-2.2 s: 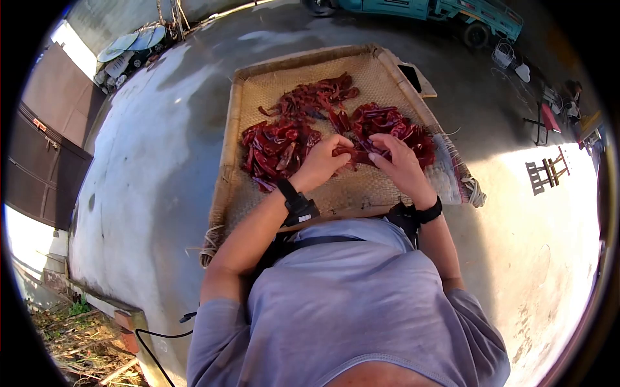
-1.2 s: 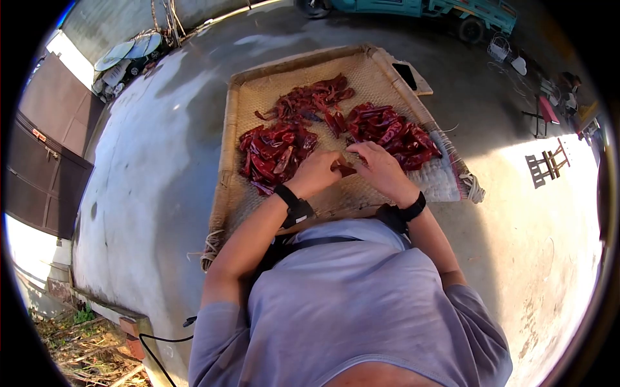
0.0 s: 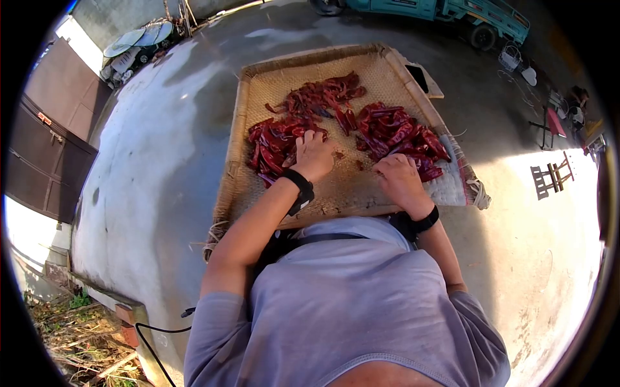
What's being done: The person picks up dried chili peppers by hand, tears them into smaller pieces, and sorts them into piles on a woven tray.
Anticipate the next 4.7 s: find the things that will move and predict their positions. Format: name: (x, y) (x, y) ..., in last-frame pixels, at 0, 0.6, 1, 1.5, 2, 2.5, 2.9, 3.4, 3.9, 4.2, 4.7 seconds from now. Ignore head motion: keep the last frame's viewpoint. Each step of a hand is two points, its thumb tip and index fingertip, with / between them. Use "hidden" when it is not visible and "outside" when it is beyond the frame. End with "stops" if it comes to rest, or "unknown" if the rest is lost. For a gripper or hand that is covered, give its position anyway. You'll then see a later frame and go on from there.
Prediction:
dried red chili pepper: hidden (367, 159) (399, 150) hidden hidden hidden hidden hidden hidden hidden hidden
dried red chili pepper: hidden hidden (319, 161) (328, 160) (322, 168) (331, 165) (336, 166) (362, 161) hidden hidden hidden
long dried red chili pepper: hidden hidden hidden hidden hidden hidden hidden hidden (308, 159) (341, 157) (388, 164)
left hand: (329, 157)/(331, 147) (347, 174)/(356, 168) (317, 168)/(316, 158) (319, 159)/(321, 151) (313, 177)/(315, 162) (323, 178)/(318, 159) (340, 181)/(336, 166) (362, 174)/(370, 154) (296, 153)/(298, 151) (327, 158)/(327, 155) (339, 169)/(342, 165)
right hand: (382, 177)/(377, 170) (374, 162)/(369, 147) (406, 153)/(403, 142) (360, 159)/(356, 145) (395, 137)/(395, 127) (391, 132)/(390, 118) (361, 170)/(361, 161) (390, 158)/(390, 151) (376, 165)/(375, 159) (365, 161)/(362, 149) (400, 163)/(397, 153)

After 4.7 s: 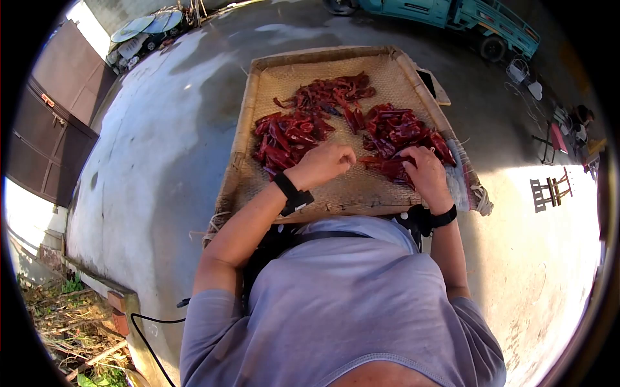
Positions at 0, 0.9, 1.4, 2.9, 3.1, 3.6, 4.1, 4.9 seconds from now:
dried red chili pepper: hidden (339, 143) (325, 128) hidden hidden hidden hidden hidden
wide dark red chili pepper: hidden hidden hidden hidden hidden hidden (343, 142) (359, 148)
left hand: (347, 166)/(350, 163) (325, 147)/(323, 139) (315, 133)/(322, 122) (348, 143)/(349, 138) (315, 137)/(325, 126) (309, 134)/(314, 123) (340, 134)/(342, 128) (348, 138)/(350, 139)
right hand: (408, 165)/(405, 155) (380, 157)/(378, 144) (407, 148)/(404, 134) (386, 143)/(387, 132) (412, 135)/(416, 122) (399, 146)/(401, 130) (357, 153)/(355, 135) (376, 155)/(375, 137)

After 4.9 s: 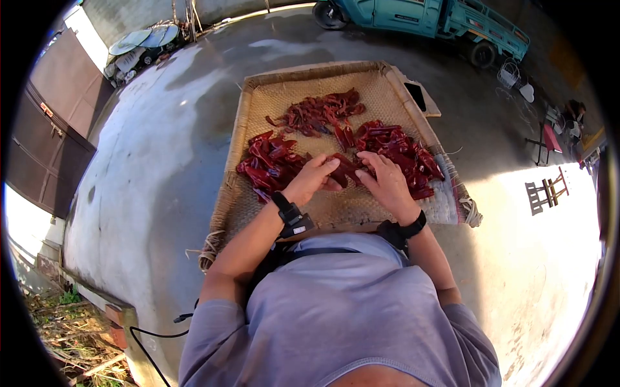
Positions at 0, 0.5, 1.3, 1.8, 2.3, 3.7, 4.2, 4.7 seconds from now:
wide dark red chili pepper: (347, 167) (365, 146) hidden hidden hidden hidden hidden hidden
dried red chili pepper: (338, 178) (326, 170) (317, 171) (336, 176) hidden hidden hidden hidden
left hand: (336, 159)/(339, 158) (319, 154)/(323, 160) (314, 172)/(316, 164) (336, 189)/(340, 173) (301, 175)/(311, 167) (299, 181)/(304, 177) (298, 188)/(304, 177) (284, 198)/(286, 189)
right hand: (363, 174)/(362, 157) (368, 155)/(370, 136) (381, 160)/(373, 154) (376, 157)/(372, 151) (365, 173)/(361, 168) (364, 172)/(363, 162) (379, 169)/(378, 162) (399, 194)/(401, 189)

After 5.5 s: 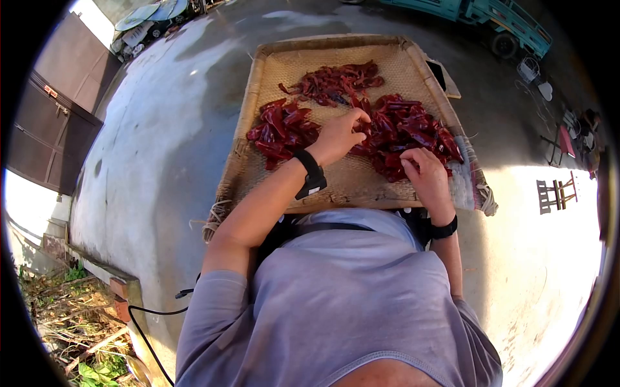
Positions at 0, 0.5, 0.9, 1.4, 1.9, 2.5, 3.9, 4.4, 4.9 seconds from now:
dried red chili pepper: hidden hidden hidden hidden hidden hidden (312, 130) (335, 127) (402, 120)
left hand: (365, 137)/(367, 123) (358, 134)/(362, 121) (365, 135)/(366, 123) (364, 133)/(366, 117) (360, 140)/(362, 126) (288, 123)/(294, 113) (310, 133)/(311, 130) (330, 126)/(332, 129) (356, 178)/(362, 166)
right hand: (406, 161)/(406, 158) (401, 161)/(401, 156) (397, 163)/(397, 159) (398, 162)/(399, 157) (398, 161)/(398, 156) (381, 148)/(381, 143) (364, 129)/(364, 118) (340, 133)/(341, 109) (404, 126)/(408, 106)

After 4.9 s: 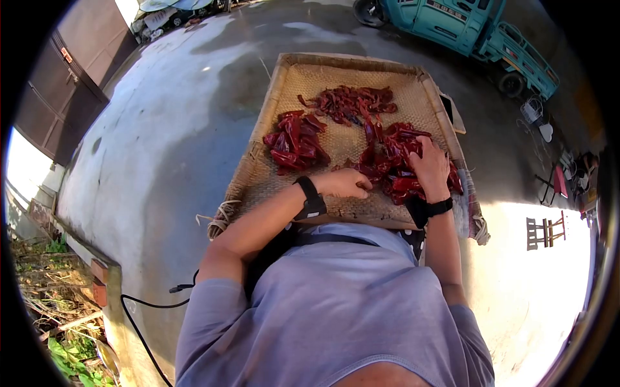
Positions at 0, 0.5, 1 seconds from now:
left hand: (365, 196)/(370, 186) (303, 148)/(310, 142) (318, 133)/(316, 125)
right hand: (415, 154)/(421, 136) (395, 155)/(396, 140) (380, 162)/(379, 151)

